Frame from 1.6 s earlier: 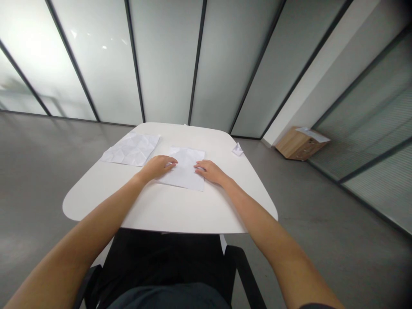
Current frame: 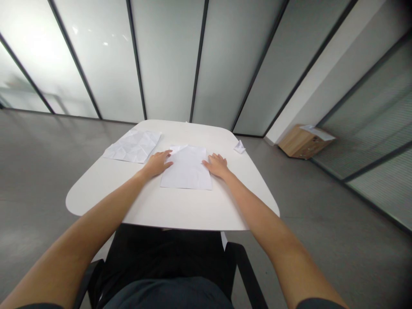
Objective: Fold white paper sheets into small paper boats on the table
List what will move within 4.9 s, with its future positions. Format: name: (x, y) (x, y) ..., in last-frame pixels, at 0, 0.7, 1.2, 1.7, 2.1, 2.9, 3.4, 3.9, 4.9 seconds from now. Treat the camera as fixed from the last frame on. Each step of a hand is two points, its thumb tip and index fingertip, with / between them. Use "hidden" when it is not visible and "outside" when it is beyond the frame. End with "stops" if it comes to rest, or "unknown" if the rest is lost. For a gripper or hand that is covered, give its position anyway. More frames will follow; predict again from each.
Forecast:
creased white paper sheet: (187, 166) (188, 166) (190, 165) (189, 166) (187, 174) (187, 172) (187, 171) (184, 169) (186, 173)
left hand: (171, 163)/(172, 152) (172, 163)/(170, 149) (170, 163)/(169, 148) (167, 162)/(169, 159) (164, 163)/(168, 164) (173, 167)/(173, 159) (178, 168)/(175, 154) (174, 165)/(175, 143) (182, 174)/(186, 168)
right hand: (202, 162)/(207, 159) (206, 164)/(208, 155) (209, 165)/(207, 156) (208, 165)/(205, 161) (209, 167)/(205, 167) (199, 173)/(197, 165) (200, 173)/(188, 172) (190, 174)/(188, 165) (190, 174)/(188, 165)

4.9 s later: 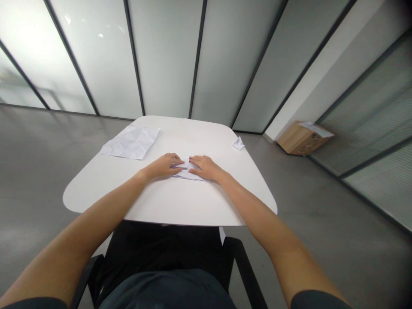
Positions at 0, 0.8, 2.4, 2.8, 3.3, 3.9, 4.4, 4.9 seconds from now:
creased white paper sheet: (185, 169) (185, 170) (190, 169) (189, 169) (188, 169) (187, 164) (186, 164) (184, 157)
left hand: (181, 170)/(185, 164) (180, 169)/(187, 163) (178, 168)/(188, 161) (179, 168)/(189, 161) (179, 168)/(187, 159) (174, 158)/(170, 143) (173, 159)/(168, 149) (177, 155)/(170, 138)

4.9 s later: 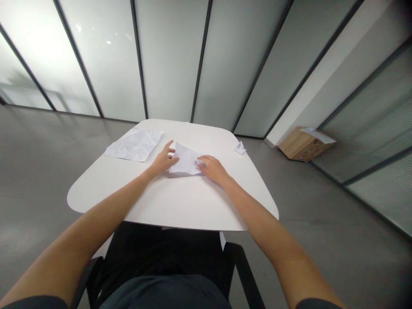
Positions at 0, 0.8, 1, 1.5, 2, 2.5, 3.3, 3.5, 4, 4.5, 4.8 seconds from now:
creased white paper sheet: (186, 160) (195, 161) (195, 157) (193, 154) (190, 161) (188, 165) (185, 170) (185, 171) (185, 173) (188, 172) (191, 169)
left hand: (179, 158)/(173, 141) (184, 156)/(181, 144) (183, 160)/(177, 143) (179, 154)/(178, 147) (173, 161)/(171, 155) (172, 164)/(175, 149) (176, 168)/(180, 163) (179, 170)/(182, 165) (181, 168)/(182, 169) (183, 170)/(185, 167) (182, 169)/(187, 166)
right hand: (198, 164)/(196, 160) (200, 163)/(197, 158) (206, 160)/(202, 153) (211, 156)/(209, 152) (204, 166)/(206, 156) (203, 169)/(202, 169) (193, 174)/(190, 170) (192, 175)/(187, 168) (192, 175)/(186, 166) (193, 172)/(189, 164) (201, 167)/(206, 153)

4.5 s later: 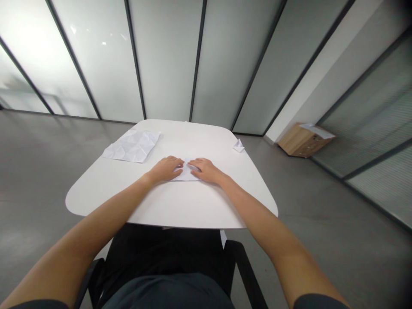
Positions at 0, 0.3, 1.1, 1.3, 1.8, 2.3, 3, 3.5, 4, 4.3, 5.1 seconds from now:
left hand: (181, 170)/(184, 166) (180, 168)/(186, 165) (179, 169)/(184, 161) (180, 168)/(186, 163) (180, 168)/(185, 166) (182, 169)/(185, 169) (183, 178)/(185, 169) (176, 166)/(179, 164) (173, 168)/(180, 166) (180, 169)/(180, 169) (177, 168)/(183, 156)
right hand: (192, 172)/(188, 163) (199, 167)/(204, 152) (201, 168)/(194, 163) (200, 170)/(192, 166) (198, 170)/(192, 168) (197, 171)/(191, 171) (192, 179)/(191, 171) (196, 167)/(193, 160) (196, 168)/(192, 160) (195, 168)/(191, 162) (198, 169)/(195, 157)

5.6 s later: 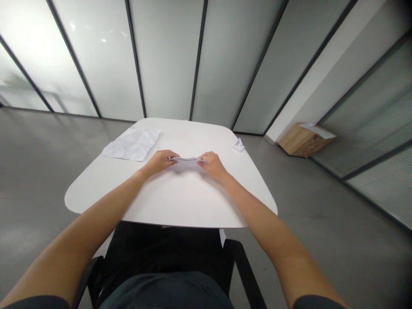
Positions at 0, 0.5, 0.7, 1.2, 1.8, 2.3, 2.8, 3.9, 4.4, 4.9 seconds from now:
creased white paper sheet: (187, 160) (186, 168) (185, 170) (185, 164) (185, 159) stops
left hand: (176, 162)/(179, 159) (172, 167)/(179, 167) (172, 170)/(183, 168) (177, 165)/(176, 164) (174, 163)/(172, 159) (172, 163)/(173, 158) (175, 165)/(184, 165) (180, 166)/(182, 160) (181, 164)/(183, 160) (180, 159)/(184, 151)
right hand: (198, 162)/(196, 161) (200, 167)/(194, 166) (199, 170)/(192, 168) (195, 167)/(192, 161) (198, 165)/(196, 160) (202, 166)/(200, 161) (199, 166)/(191, 166) (199, 167)/(197, 165) (198, 164)/(196, 159) (195, 159)/(201, 151)

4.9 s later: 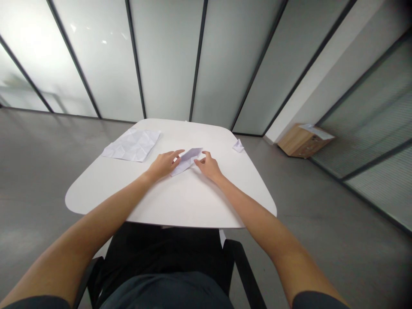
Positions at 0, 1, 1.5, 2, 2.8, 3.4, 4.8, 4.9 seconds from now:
creased white paper sheet: (187, 160) (185, 161) (186, 161) (187, 164) (185, 167) (185, 171) stops
left hand: (180, 159)/(184, 151) (174, 158)/(178, 158) (175, 160)/(178, 156) (177, 158)/(178, 160) (177, 166)/(180, 167) (183, 175)/(184, 169) stops
right hand: (195, 160)/(201, 152) (197, 161)/(193, 158) (200, 160)/(193, 158) (199, 160)/(195, 161) (194, 168)/(189, 165) (194, 172)/(188, 170) (191, 175)/(185, 174) (192, 175)/(186, 174)

